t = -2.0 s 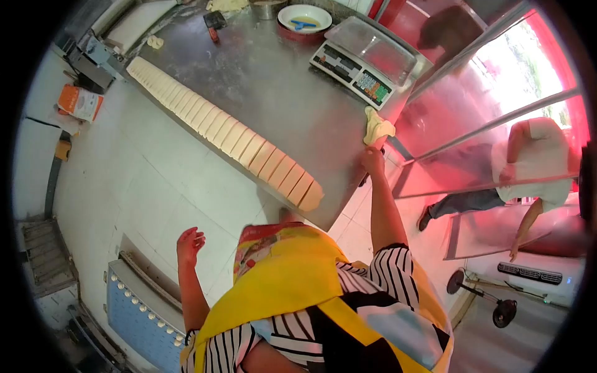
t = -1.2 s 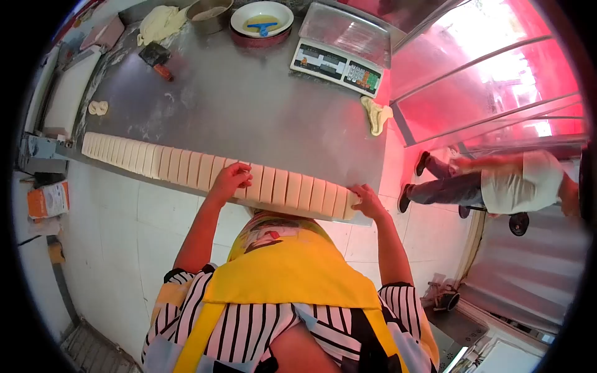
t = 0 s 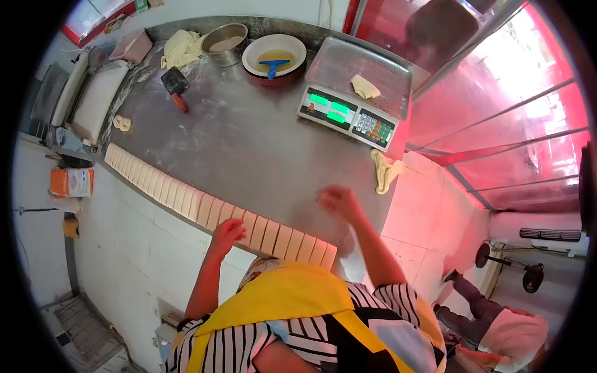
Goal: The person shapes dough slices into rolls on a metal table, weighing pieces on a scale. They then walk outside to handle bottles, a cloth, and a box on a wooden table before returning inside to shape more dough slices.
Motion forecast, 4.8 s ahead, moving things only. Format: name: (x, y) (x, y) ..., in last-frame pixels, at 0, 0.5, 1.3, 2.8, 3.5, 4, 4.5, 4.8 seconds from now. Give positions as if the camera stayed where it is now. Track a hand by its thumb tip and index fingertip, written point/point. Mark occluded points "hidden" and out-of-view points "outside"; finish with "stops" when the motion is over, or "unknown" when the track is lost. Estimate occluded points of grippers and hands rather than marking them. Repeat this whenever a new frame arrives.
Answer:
irregular dough end piece: (365, 88) (365, 88) (304, 103) (262, 133) (269, 137) (255, 117) stops
dough slice: (328, 256) (328, 256) (328, 256) (358, 79) (366, 82) (367, 86) (308, 144) (298, 166)
left hand: (241, 227)/(242, 223) (403, 368)/(450, 346) (227, 234)/(229, 229) (232, 206)/(234, 201) (262, 142)/(271, 124) (260, 146)/(257, 126) (280, 135)/(303, 134) (295, 161)/(292, 162)
right hand: (325, 195)/(324, 194) (346, 176)/(344, 173) (321, 101)/(330, 99) (365, 76)/(375, 72) (399, 140)/(403, 137) (377, 84)/(385, 84) (316, 141)/(326, 132) (308, 166)/(314, 164)

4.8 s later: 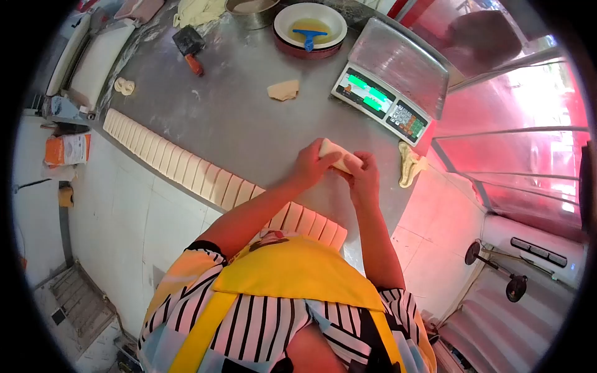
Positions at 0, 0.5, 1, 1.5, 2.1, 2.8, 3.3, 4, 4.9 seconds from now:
dough slice: (340, 156) (329, 170) (335, 174) (331, 177) (325, 181) (325, 180) (329, 181) (373, 168) (373, 168)
dough slice: (339, 238) (339, 238) (339, 238) (339, 238) (339, 238) (339, 238) (339, 238) (338, 240) (331, 191)
left hand: (341, 152)/(333, 150) (322, 159)/(321, 154) (333, 182)/(335, 173) (331, 176)/(333, 166) (319, 178)/(320, 170) (317, 176)/(318, 171) (322, 176)/(320, 171) (309, 170)/(309, 160) (323, 186)/(325, 187)
right hand: (350, 157)/(353, 154) (337, 169)/(337, 165) (341, 170)/(344, 166) (335, 170)/(328, 178) (329, 186)/(332, 181) (334, 183)/(337, 178) (338, 182)/(339, 177) (342, 239)/(343, 224) (333, 200)/(340, 190)

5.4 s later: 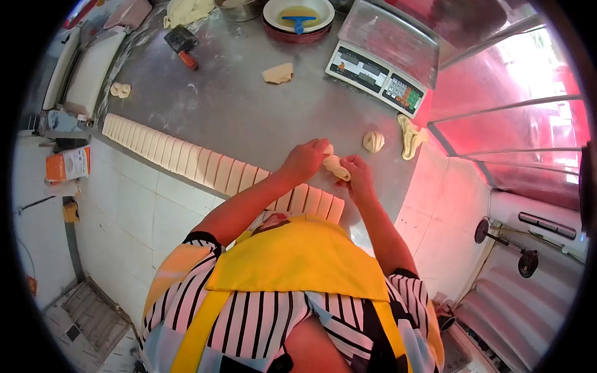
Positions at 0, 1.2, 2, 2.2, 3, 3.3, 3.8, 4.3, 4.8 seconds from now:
dough slice: (335, 165) (326, 152) (325, 158) (325, 160) (357, 130) stops
dough slice: (336, 210) (336, 210) (336, 210) (336, 210) (336, 210) (336, 210) (335, 215) (335, 177) (327, 170)
left hand: (328, 153)/(326, 147) (322, 151)/(324, 144) (317, 156)/(315, 151) (316, 155)/(312, 152) (351, 123)/(349, 120) (348, 125)/(348, 113) (333, 164)/(336, 151) (312, 152)/(330, 166) (320, 158)/(322, 167)
right hand: (340, 164)/(340, 158) (334, 152)/(329, 154) (334, 160)/(336, 160) (334, 160)/(336, 156) (369, 151)/(380, 129) (374, 145)/(382, 124) (335, 227)/(338, 208) (343, 183)/(343, 176) (336, 176)/(338, 162)

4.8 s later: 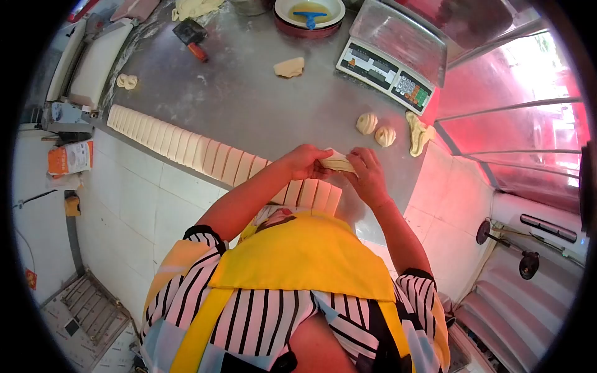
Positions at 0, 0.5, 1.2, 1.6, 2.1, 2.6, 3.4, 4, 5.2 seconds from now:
dough slice: (338, 163) (339, 155) (337, 147) (333, 155) (332, 155) (332, 155) (351, 108) stops
dough slice: (333, 200) (333, 200) (333, 200) (333, 200) (333, 200) (333, 200) (333, 199) (337, 152) (333, 155)
left hand: (331, 151)/(334, 160) (329, 151)/(331, 144) (332, 146)/(334, 141) (326, 153)/(328, 144) (322, 151)/(323, 144) (322, 147)/(321, 142) (351, 116)/(351, 106) (331, 146)/(331, 150) (328, 151)/(328, 139)
right hand: (347, 169)/(350, 154) (348, 162)/(347, 153) (348, 140)/(339, 148) (339, 157)/(343, 151) (339, 157)/(340, 153) (342, 156)/(346, 149) (332, 209)/(334, 193) (341, 160)/(346, 152) (335, 142)/(328, 144)

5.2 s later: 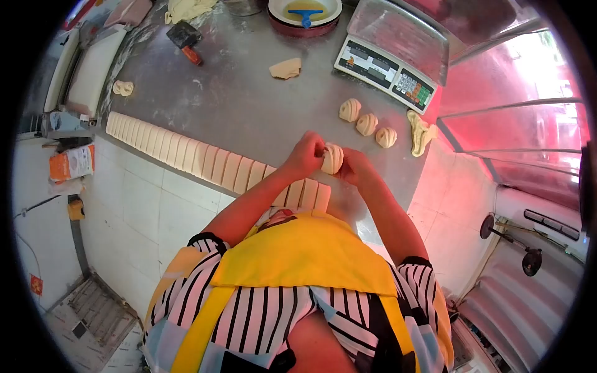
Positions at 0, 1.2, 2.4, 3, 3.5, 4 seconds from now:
dough slice: (332, 159) (329, 156) (323, 117) (331, 97) stops
dough slice: (323, 197) (323, 197) (323, 197) (321, 196) (329, 169) (318, 157)
left hand: (326, 156)/(327, 143) (324, 156)/(325, 148) (314, 116)/(315, 112) (332, 137)/(336, 130) (300, 148)/(321, 157) (318, 151)/(329, 146)
right hand: (334, 146)/(327, 148) (337, 158)/(338, 151) (345, 155)/(349, 146) (324, 208)/(326, 193) (340, 173)/(339, 165) (318, 178)/(323, 170)

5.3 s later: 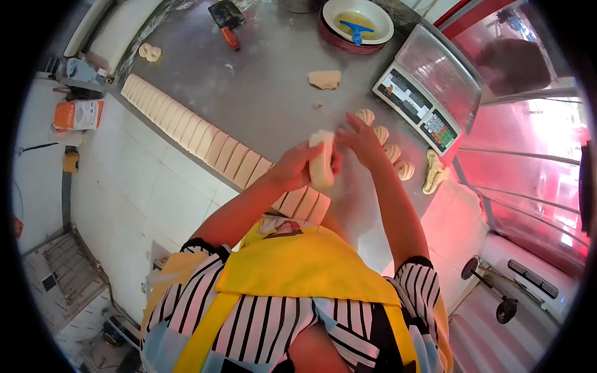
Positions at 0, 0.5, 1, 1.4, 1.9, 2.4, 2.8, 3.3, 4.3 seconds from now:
dough slice: (322, 159) (331, 154) (339, 161) (348, 174) (345, 169) (339, 169) (341, 165) (340, 168) (347, 112)
left hand: (324, 143)/(334, 150) (326, 138)/(328, 141) (333, 155)/(331, 153) (342, 184)/(343, 177) (342, 166)/(345, 163) (335, 166)/(338, 161) (336, 161)/(337, 151) (335, 160)/(334, 155) (337, 112)/(351, 97)
right hand: (341, 129)/(340, 119) (337, 169)/(343, 152) (346, 179)/(346, 165) (357, 159)/(354, 159) (356, 163)/(345, 168) (348, 176)/(351, 166) (347, 168)/(350, 164) (349, 172)/(353, 168) (357, 127)/(365, 107)

